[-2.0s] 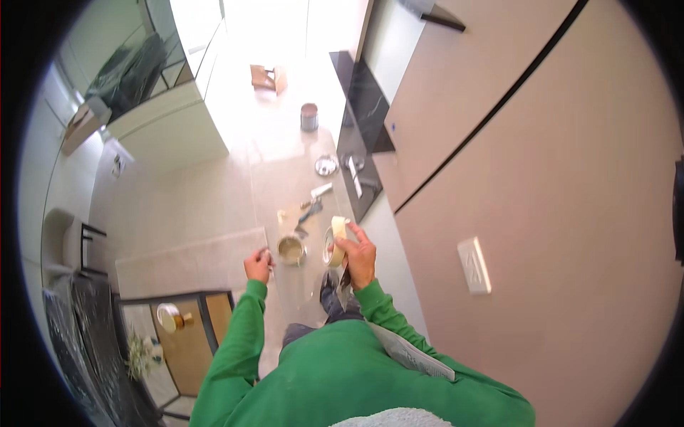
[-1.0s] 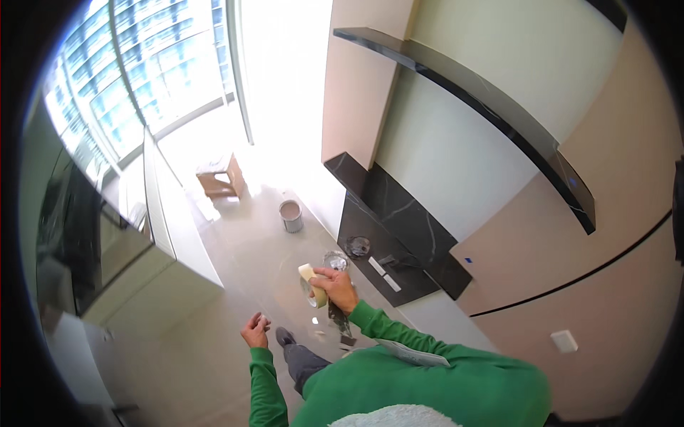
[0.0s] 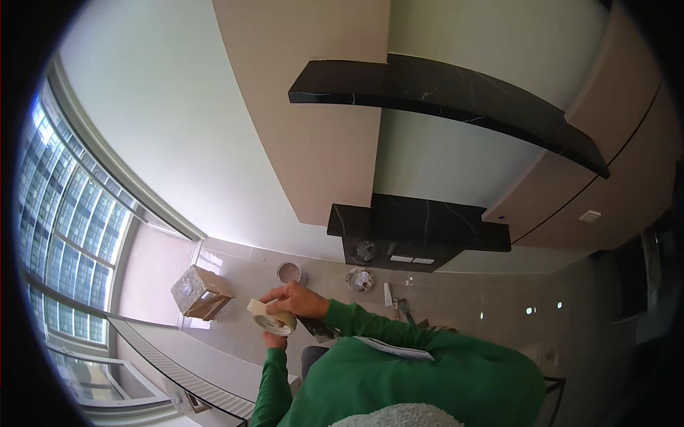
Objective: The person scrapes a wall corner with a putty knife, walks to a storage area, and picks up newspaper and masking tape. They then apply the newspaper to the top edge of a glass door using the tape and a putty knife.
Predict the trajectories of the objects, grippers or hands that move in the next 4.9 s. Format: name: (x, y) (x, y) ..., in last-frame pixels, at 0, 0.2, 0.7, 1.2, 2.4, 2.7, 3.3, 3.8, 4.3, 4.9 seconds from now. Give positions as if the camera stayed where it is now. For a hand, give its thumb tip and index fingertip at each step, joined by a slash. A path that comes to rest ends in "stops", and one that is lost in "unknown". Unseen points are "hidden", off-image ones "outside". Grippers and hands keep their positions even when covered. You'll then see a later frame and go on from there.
masking tape roll: (274, 319) (270, 305) (285, 321) (337, 343) (410, 347) (414, 352) (399, 338) (380, 344) (375, 343) (364, 332)
metal putty knife blade: (317, 328) (310, 322) (311, 357) (351, 387) (399, 387) (401, 390) (391, 377) (374, 383) (369, 384) (364, 378)
left hand: (280, 323)/(277, 320) (285, 310)/(286, 309) (311, 303)/(313, 300) (355, 312)/(360, 306) (393, 307)/(394, 301) (360, 319)/(361, 318) (297, 328)/(299, 332) (359, 315)/(366, 297) (364, 323)/(372, 313) (351, 295)/(354, 291)
right hand: (267, 311)/(258, 304) (271, 297)/(263, 288) (294, 312)/(293, 300) (351, 339)/(350, 323) (429, 345)/(428, 332) (430, 350)/(427, 339) (416, 335)/(412, 323) (388, 341)/(388, 328) (377, 346)/(378, 332) (366, 340)/(367, 326)

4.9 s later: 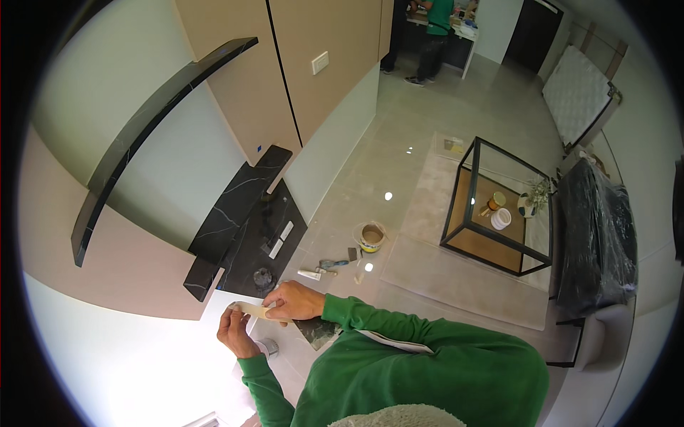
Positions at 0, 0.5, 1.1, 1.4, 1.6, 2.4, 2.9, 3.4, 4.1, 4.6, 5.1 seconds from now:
masking tape roll: (271, 313) (273, 310) (273, 345) (267, 373) (258, 391) outside outside outside outside hidden hidden
metal putty knife blade: (316, 332) (318, 329) (317, 339) (300, 356) (286, 372) outside outside outside outside hidden hidden
left hand: (234, 308)/(235, 303) (233, 308)/(234, 307) (249, 345)/(242, 344) (244, 385)/(240, 386) (239, 404)/(237, 405) outside outside outside outside unknown
right hand: (272, 315)/(266, 308) (268, 312)/(265, 301) (269, 337)/(267, 339) (260, 368)/(264, 370) (250, 386)/(256, 388) outside outside outside outside unknown

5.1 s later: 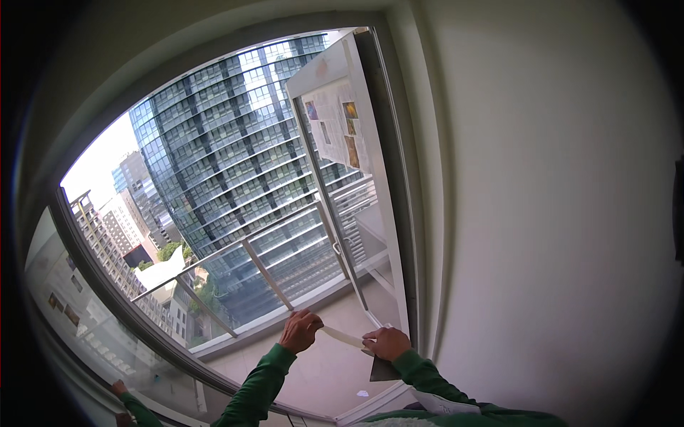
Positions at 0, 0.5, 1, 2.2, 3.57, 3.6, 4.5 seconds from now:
masking tape roll: (371, 346) (363, 330) (352, 315) (379, 267) hidden hidden (445, 229)
metal putty knife blade: (383, 369) (381, 353) (365, 343) (385, 303) (453, 297) (459, 300) (439, 315)
folded newspaper sheet: (444, 404) (444, 404) (444, 404) (444, 404) (415, 366) (413, 362) (351, 324)
left hand: (320, 325)/(319, 325) (349, 329)/(352, 325) (335, 310)/(337, 311) (358, 307)/(343, 275) (381, 323)/(391, 317) (375, 307)/(388, 298) (398, 290)/(401, 287)
right hand: (365, 342)/(366, 337) (357, 329)/(359, 326) (346, 311)/(346, 306) (362, 265)/(363, 267) (450, 245)/(452, 244) (458, 246)/(460, 245) (411, 250)/(412, 249)

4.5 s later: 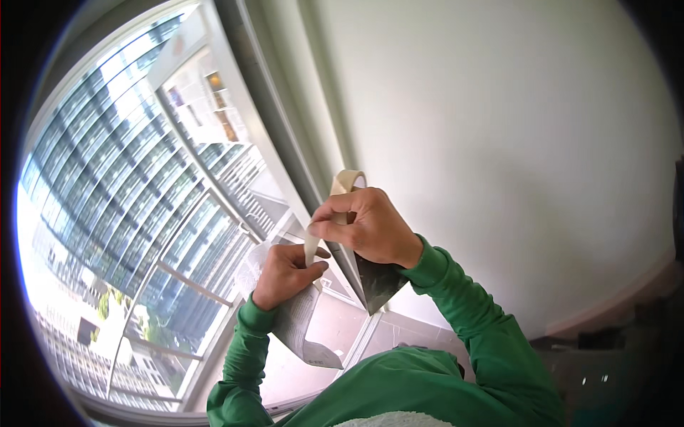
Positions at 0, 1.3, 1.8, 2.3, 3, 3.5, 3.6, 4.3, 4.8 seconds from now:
masking tape roll: (348, 190) (223, 1) (227, 5) (228, 1) (228, 2) (229, 4) (229, 5) (228, 3) (231, 7)
metal putty knife blade: (378, 282) (190, 48) (178, 40) (175, 37) (170, 40) (173, 38) (173, 36) (177, 33) (186, 40)
folded newspaper sheet: (294, 315) (106, 278) (115, 239) (117, 228) (118, 232) (118, 234) (120, 236) (128, 225) (127, 241)
right hand: (319, 226)/(320, 223) outside outside outside outside outside outside outside outside

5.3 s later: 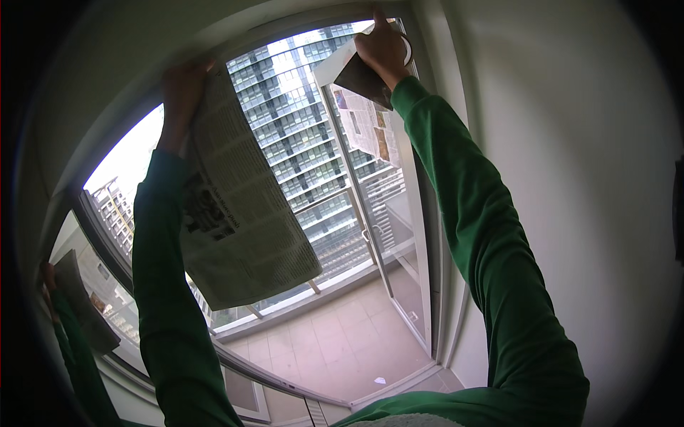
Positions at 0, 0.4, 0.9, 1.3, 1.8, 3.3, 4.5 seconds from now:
masking tape roll: (395, 49) (304, 67) (353, 55) (377, 286) (365, 387) (360, 392) (358, 342)
metal putty knife blade: (363, 82) (286, 127) (333, 105) (400, 319) (392, 382) outside (391, 350)
folded newspaper sheet: (242, 208) (231, 258) (279, 370) (313, 377) (357, 407) (364, 396) (358, 380)
metal putty knife blade: hidden hidden hidden hidden hidden (410, 425) (364, 323)
left hand: (210, 63)/(200, 66) (173, 121)/(174, 137) (228, 285)/(236, 301) (297, 326)/(299, 337) (357, 389)/(359, 385) (363, 392)/(362, 395) (352, 336)/(358, 337)
right hand: (361, 36)/(371, 11) (263, 79)/(262, 26) (315, 59)/(316, 15) (377, 280)/(363, 254) (367, 371)/(350, 370) (403, 426)/(420, 426) (376, 322)/(383, 324)

